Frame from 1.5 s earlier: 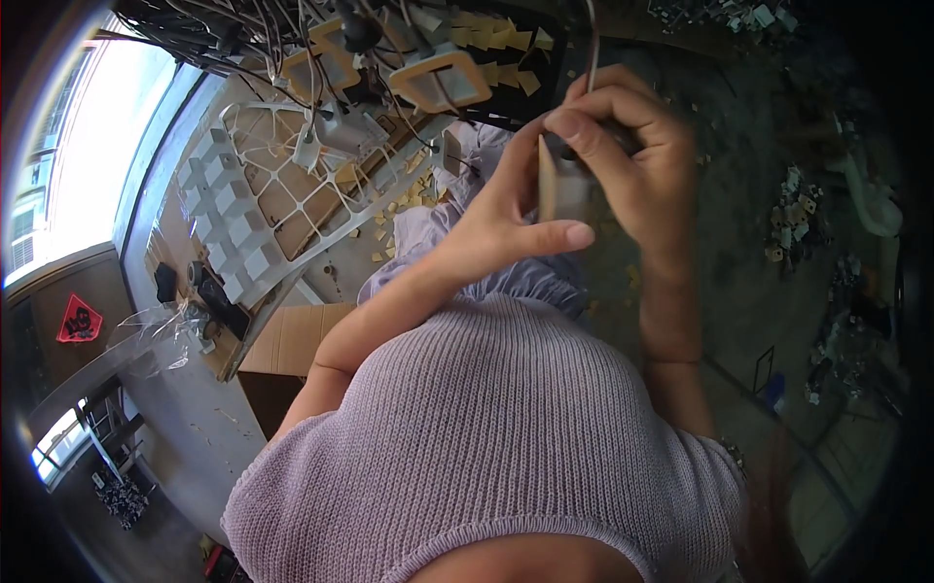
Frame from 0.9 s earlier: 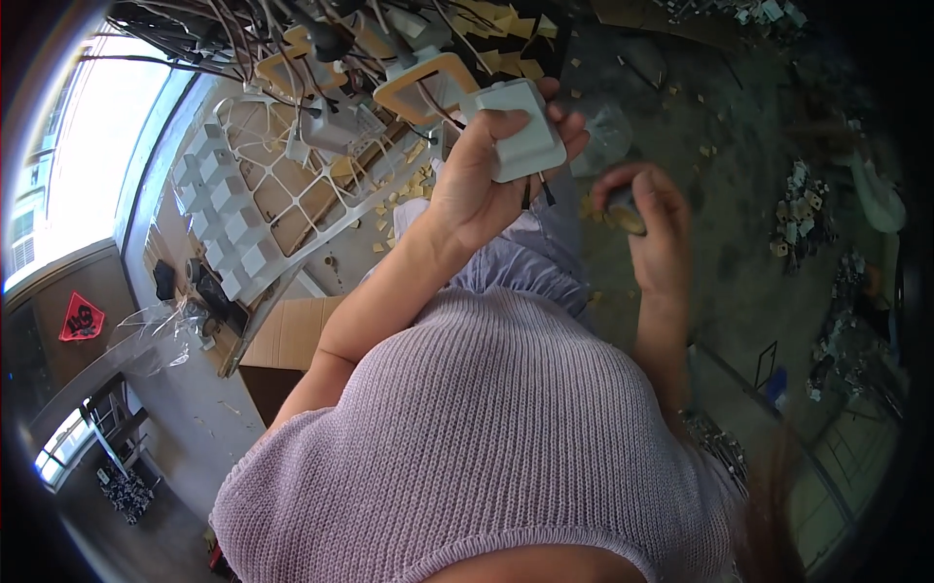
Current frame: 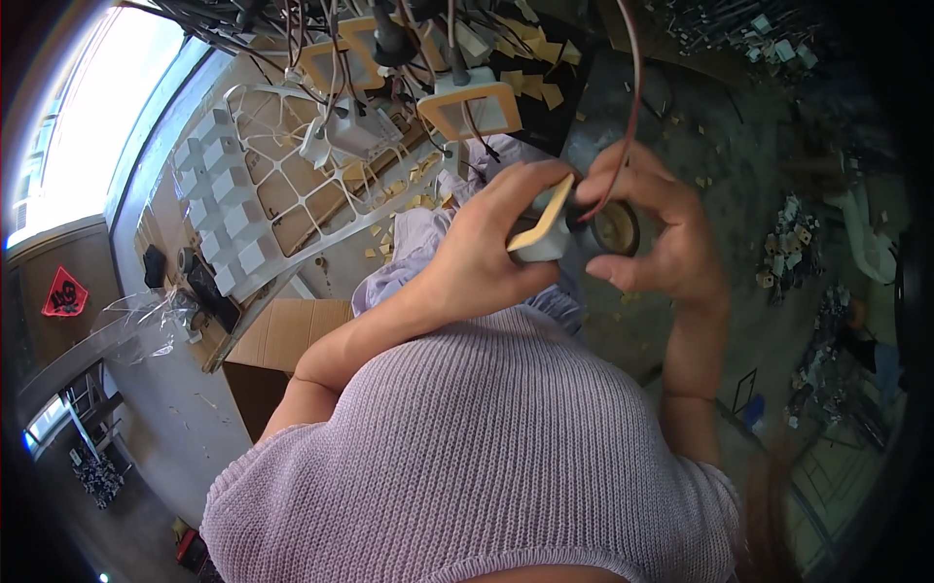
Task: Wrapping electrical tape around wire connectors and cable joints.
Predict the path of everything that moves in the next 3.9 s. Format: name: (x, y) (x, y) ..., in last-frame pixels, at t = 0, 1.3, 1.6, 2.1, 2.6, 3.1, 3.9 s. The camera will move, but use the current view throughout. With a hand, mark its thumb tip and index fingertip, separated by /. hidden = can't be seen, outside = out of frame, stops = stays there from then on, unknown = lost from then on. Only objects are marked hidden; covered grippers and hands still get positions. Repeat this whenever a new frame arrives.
roll of gray electrical tape: (611, 229) (556, 164) (601, 173) (507, 170) (568, 207) (543, 191) (512, 210)
white square connector with cable: (544, 226) (538, 267) (541, 222) (513, 216) (518, 279) (530, 269) (506, 290)
left hand: (550, 263)/(566, 176) (517, 257)/(584, 321) (556, 249)/(583, 242) (528, 235)/(554, 214) (497, 255)/(573, 299) (545, 205)/(578, 257) (517, 221)/(546, 255)
right hand: (596, 266)/(590, 194) (582, 225)/(570, 216) (600, 208)/(570, 185) (639, 179)/(568, 174) (605, 258)/(550, 203) (587, 265)/(543, 143) (540, 221)/(497, 155)

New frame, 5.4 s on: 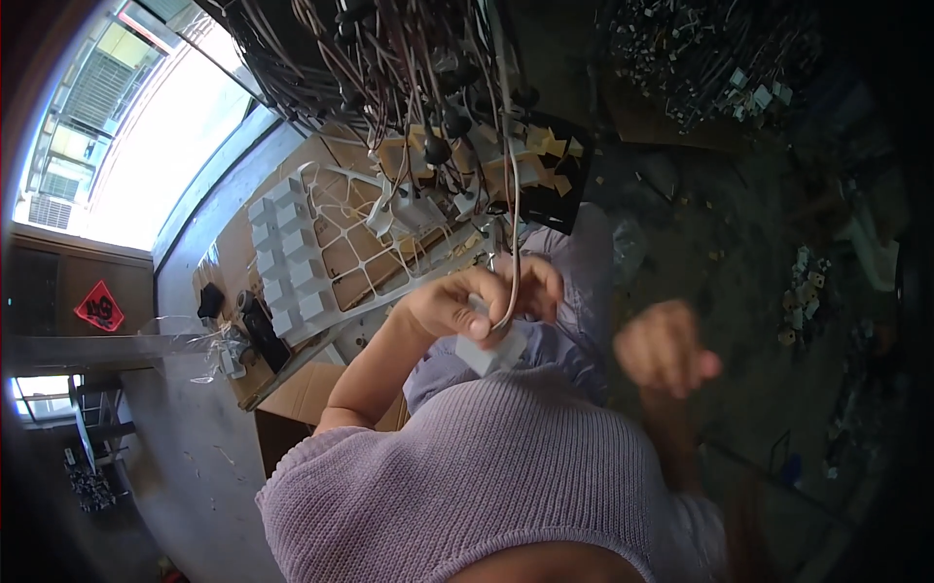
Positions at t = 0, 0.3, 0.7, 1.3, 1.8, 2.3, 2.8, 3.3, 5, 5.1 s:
roll of gray electrical tape: hidden (675, 352) (530, 313) (623, 215) (551, 280) (538, 321) (508, 334) (514, 309) (507, 243) (524, 263)
white square connector with cable: hidden hidden hidden (388, 236) (398, 328) (495, 308) (511, 283) (492, 369) (503, 285) (513, 319)
left hand: (502, 335)/(506, 342) (459, 223)/(443, 190) (513, 278)/(481, 230) (343, 223)/(407, 188) (440, 342)/(425, 258) (508, 329)/(528, 260) (522, 297)/(525, 239) (471, 375)/(522, 417) (527, 303)/(535, 301) (516, 273)/(547, 326)
right hand: (720, 361)/(695, 383) (723, 334)/(686, 349) (598, 310)/(506, 271) (639, 180)/(613, 187) (543, 315)/(558, 239) (525, 353)/(529, 291) (508, 401)/(526, 265) (542, 346)/(497, 293) (564, 279)/(526, 296) (540, 309)/(545, 250)

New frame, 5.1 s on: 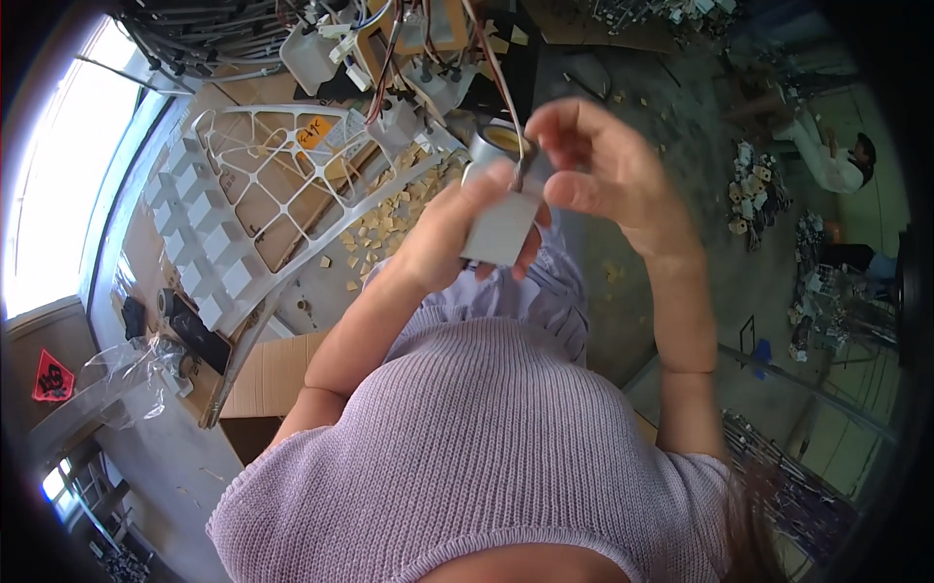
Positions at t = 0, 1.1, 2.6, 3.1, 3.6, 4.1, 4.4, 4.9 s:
roll of gray electrical tape: (502, 149) hidden hidden (633, 233) (518, 206) (533, 233) (519, 222) (486, 183)
white square connector with cable: hidden hidden hidden (327, 177) (444, 224) (474, 233) (469, 200) (499, 267)
left hand: (499, 159)/(539, 224) (433, 154)/(430, 146) (507, 279)/(486, 194) (363, 163)/(330, 146) (469, 252)/(452, 175) (491, 264)/(489, 195) (482, 221)/(469, 163) (470, 282)/(550, 292)
right hand: (557, 194)/(529, 128) (469, 161)/(486, 174) unknown

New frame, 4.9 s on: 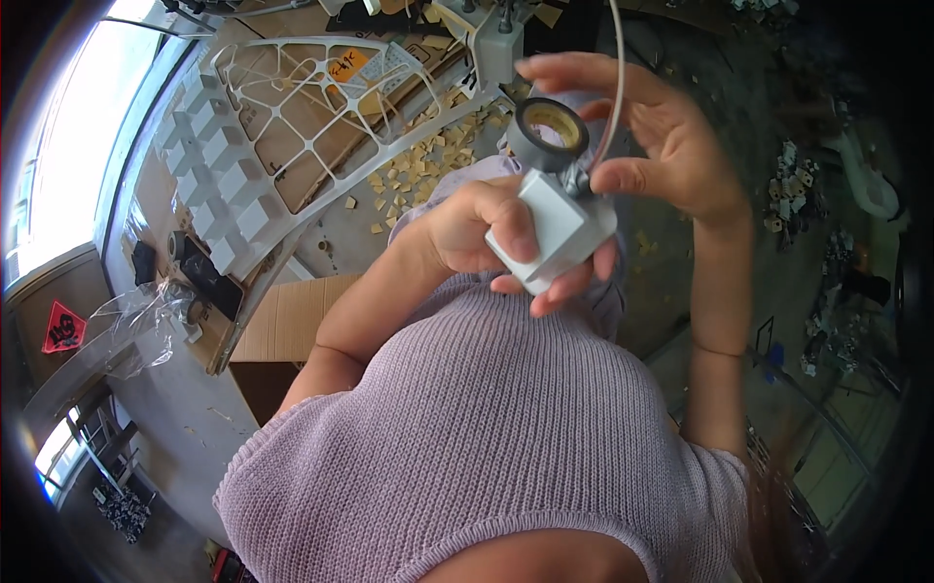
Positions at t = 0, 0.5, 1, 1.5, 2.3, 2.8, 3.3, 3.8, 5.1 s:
roll of gray electrical tape: (549, 133) (540, 139) (536, 150) (573, 161) (576, 158) (544, 98) (556, 184) (510, 126) (594, 212)
white square connector with cable: (552, 230) (544, 246) (512, 140) (535, 251) (538, 233) (541, 179) (533, 280) (525, 191) hidden
left hand: (518, 244)/(603, 266) (510, 254)/(590, 297) (535, 174)/(529, 125) (468, 232)/(614, 246) (523, 129)/(610, 225) (563, 151)/(566, 167) (536, 216)/(600, 272) (544, 156)/(554, 163) (557, 229)/(551, 217)
right hand: (603, 187)/(560, 93) (582, 196)/(566, 184) (581, 167)/(563, 140) (625, 242)/(537, 166) (594, 220)/(543, 134) (622, 175)/(585, 79) (603, 225)/(510, 126) (575, 146)/(553, 110) (580, 211)/(579, 197)

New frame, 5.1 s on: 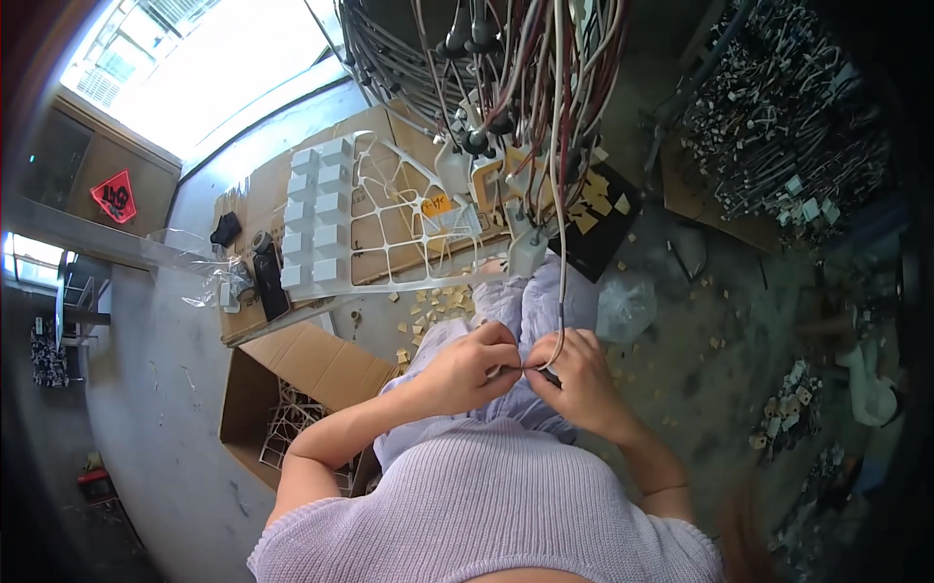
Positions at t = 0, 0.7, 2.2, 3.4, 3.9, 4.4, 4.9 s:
roll of gray electrical tape: (546, 377) (564, 451) (590, 301) (541, 299) (574, 294) (527, 279) (553, 295)
white square connector with cable: hidden hidden (496, 290) (518, 365) (515, 331) (521, 320) (490, 356)
left hand: (516, 380)/(515, 370) (524, 413)/(535, 403) (515, 327)/(534, 274) (494, 356)/(546, 414) (515, 347)/(551, 358) (520, 340)/(544, 325) (460, 350)/(529, 399)
right hand: (536, 374)/(539, 364) (573, 427)/(563, 427) (580, 328)/(594, 273) (560, 341)/(534, 263) (572, 310)/(545, 303) (587, 310)/(558, 266) (567, 371)/(517, 322)

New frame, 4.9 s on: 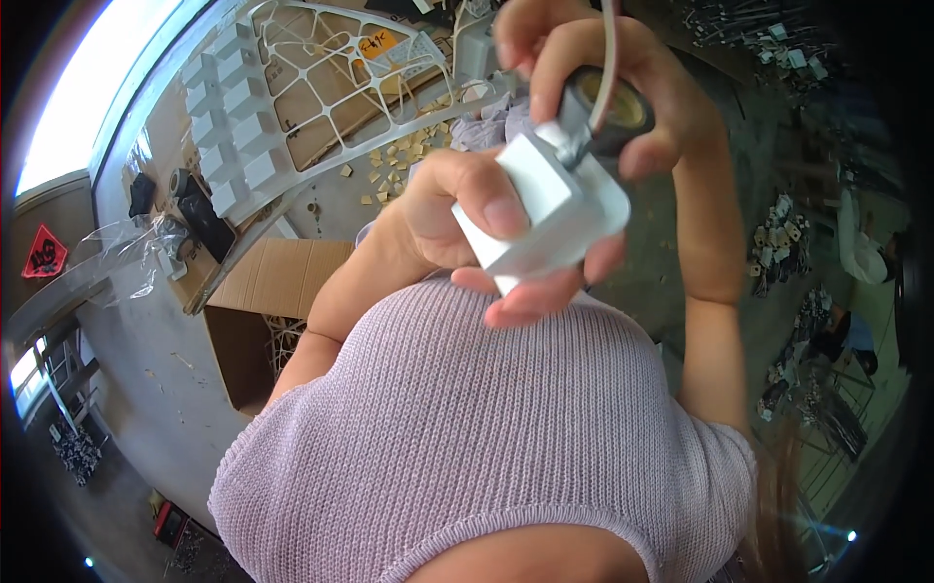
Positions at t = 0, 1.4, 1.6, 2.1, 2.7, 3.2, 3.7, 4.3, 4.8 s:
roll of gray electrical tape: (606, 108) (557, 99) (507, 99) (583, 177) (886, 308) (719, 212) hidden hidden (631, 105)
white square connector with cable: (543, 208) (503, 163) (486, 129) (485, 177) (512, 194) hidden hidden hidden hidden
white square connector with cable: hidden hidden hidden hidden hidden (330, 10) (368, 86) (311, 45) (504, 111)
left hand: (497, 209)/(610, 263) (534, 138)/(549, 136) (529, 128)/(514, 88) (524, 204)/(525, 146) (517, 226)/(530, 111) (328, 10)/(338, 3) (379, 107)/(390, 81) (342, 33)/outside (535, 149)/(542, 51)
right hand: (631, 212)/(570, 150) (562, 135)/(529, 81) (567, 123)/(547, 91) (546, 183)/(548, 159) unknown

